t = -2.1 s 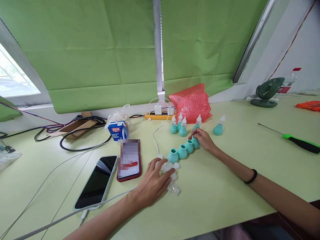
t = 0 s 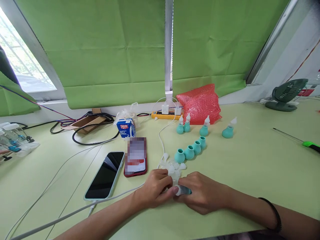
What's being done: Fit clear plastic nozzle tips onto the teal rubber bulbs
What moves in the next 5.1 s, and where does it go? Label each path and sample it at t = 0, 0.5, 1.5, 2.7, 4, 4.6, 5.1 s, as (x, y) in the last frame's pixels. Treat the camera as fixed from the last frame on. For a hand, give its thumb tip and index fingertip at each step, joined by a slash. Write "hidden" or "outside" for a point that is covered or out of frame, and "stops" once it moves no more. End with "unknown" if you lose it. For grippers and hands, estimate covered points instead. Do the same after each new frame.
teal rubber bulb: (185, 190) (185, 183) (184, 181) (187, 178) (189, 184) stops
left hand: (177, 188)/(169, 196) (173, 169)/(167, 189) (180, 174)/(170, 186) (165, 163)/(168, 161) (172, 172)/(176, 173) (174, 174)/(177, 178) (174, 175)/(177, 177)
right hand: (185, 197)/(178, 199) (186, 190)/(174, 193) (184, 188)/(174, 190) (187, 186)/(174, 183) (180, 174)/(181, 171) (179, 180)/(181, 176) (180, 177)/(182, 174)

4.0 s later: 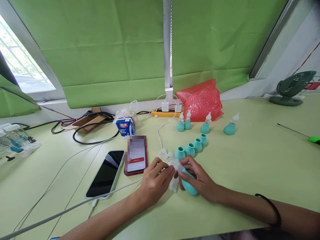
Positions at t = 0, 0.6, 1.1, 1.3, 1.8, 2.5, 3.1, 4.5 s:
teal rubber bulb: (189, 183) (188, 185) (188, 184) (188, 184) (189, 182) (189, 184) (188, 194) (186, 195)
left hand: (172, 170)/(175, 171) (174, 172)/(177, 177) (174, 173)/(176, 176) (175, 174)/(177, 168) (175, 174)/(177, 176) (174, 177)/(174, 179) (183, 181)/(169, 195) (166, 172)/(166, 164)
right hand: (180, 172)/(181, 169) (179, 178)/(181, 174) (180, 175)/(182, 172) (181, 173)/(183, 171) (183, 171)/(185, 168) (177, 190)/(177, 180) (180, 208)/(172, 198) (180, 199)/(179, 195)

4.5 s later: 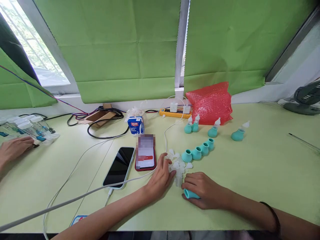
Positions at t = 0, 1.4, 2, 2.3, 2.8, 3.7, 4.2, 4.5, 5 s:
teal rubber bulb: (191, 194) (227, 141) (221, 143) stops
teal rubber bulb: (238, 135) (238, 135) (238, 135) (239, 135) (209, 177) (202, 181) (205, 181) (203, 181) (201, 182)
left hand: (174, 171)/(174, 164) (183, 191)/(192, 187) (194, 203)/(198, 204) (194, 202)/(198, 202) (187, 179)/(183, 182) (182, 168)/(180, 173) (182, 165)/(181, 163) (177, 161)/(181, 157) (182, 171)/(187, 169)
right hand: (185, 196)/(184, 193) (224, 136)/(224, 132) (234, 129)/(243, 120) (232, 133)/(235, 125) (210, 177)/(201, 171) (191, 183)/(183, 169) (194, 181)/(193, 171) (192, 170)/(192, 165) (191, 168)/(191, 167)

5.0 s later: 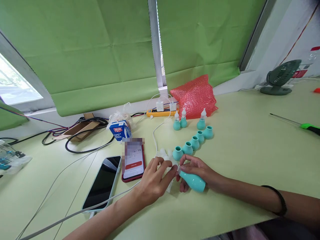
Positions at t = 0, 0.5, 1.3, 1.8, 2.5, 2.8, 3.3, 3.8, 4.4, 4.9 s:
teal rubber bulb: (194, 181) (193, 188) (195, 185) (195, 190) (194, 184) (198, 176) (191, 182) (196, 198) (196, 194) (196, 160)
left hand: (172, 172)/(177, 169) (173, 176)/(175, 175) (174, 172)/(179, 168) (178, 190)/(179, 184) (173, 183)/(173, 184) (165, 161)/(166, 164) (166, 160)/(171, 157) (187, 188)/(174, 203) (169, 158)/(162, 175) (162, 158)/(162, 154)
right hand: (181, 166)/(183, 166) (181, 173)/(185, 171) (183, 171)/(187, 170) (181, 182)/(187, 176) (186, 167)/(194, 167) (187, 168)/(193, 160) (181, 180)/(181, 178) (186, 210)/(186, 202) (191, 206)/(185, 193) (196, 157)/(193, 153)

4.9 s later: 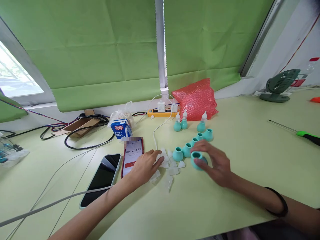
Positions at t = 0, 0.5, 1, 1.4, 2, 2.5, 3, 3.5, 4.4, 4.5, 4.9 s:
teal rubber bulb: (198, 161) (219, 127) (214, 131) stops
teal rubber bulb: (201, 127) (201, 127) (201, 127) (200, 123) (196, 195) (197, 206) (195, 200) (193, 182) (189, 181) stops
left hand: (162, 158)/(162, 154) (165, 161)/(167, 152) (182, 202)/(184, 197) (177, 187)/(175, 189) (172, 185)/(170, 178) (180, 181)/(167, 198) (166, 162)/(161, 165) (163, 162)/(167, 158) (175, 183)/(177, 178) (174, 181)/(176, 178) (174, 172)/(177, 172)
right hand: (196, 159)/(194, 155) (217, 122)/(216, 122) (209, 122)/(212, 110) (201, 117)/(202, 118) (183, 197)/(184, 194) (182, 209)/(187, 206) (181, 202)/(188, 202) (178, 182)/(181, 182) (180, 183)/(184, 184) (182, 182)/(184, 183) (182, 180)/(183, 179)

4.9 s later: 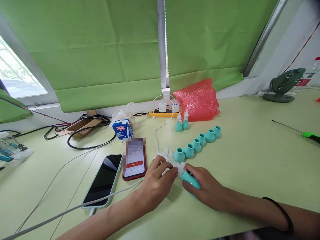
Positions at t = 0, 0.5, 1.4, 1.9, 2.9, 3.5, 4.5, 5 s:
teal rubber bulb: (190, 181) (189, 184) (190, 177) (196, 214) (217, 132) (226, 131) stops
teal rubber bulb: (186, 125) (186, 125) (186, 125) (186, 125) (186, 125) (186, 125) (183, 122) (180, 186)
teal rubber bulb: (178, 127) (178, 127) (178, 127) (178, 127) (178, 127) (178, 127) (177, 125) (164, 183)
left hand: (176, 173)/(179, 173) (175, 180)/(173, 183) (165, 160)/(170, 160) (186, 202)/(173, 213) (168, 168)/(167, 164) (171, 169)/(168, 172) (170, 168)/(170, 164) (186, 188)/(183, 181)
right hand: (183, 181)/(184, 180) (183, 184)/(188, 186) (183, 179)/(183, 179) (190, 222)/(189, 216) (214, 133)/(213, 130) (222, 125)/(224, 123) (178, 118)/(179, 118) (173, 173)/(174, 171)

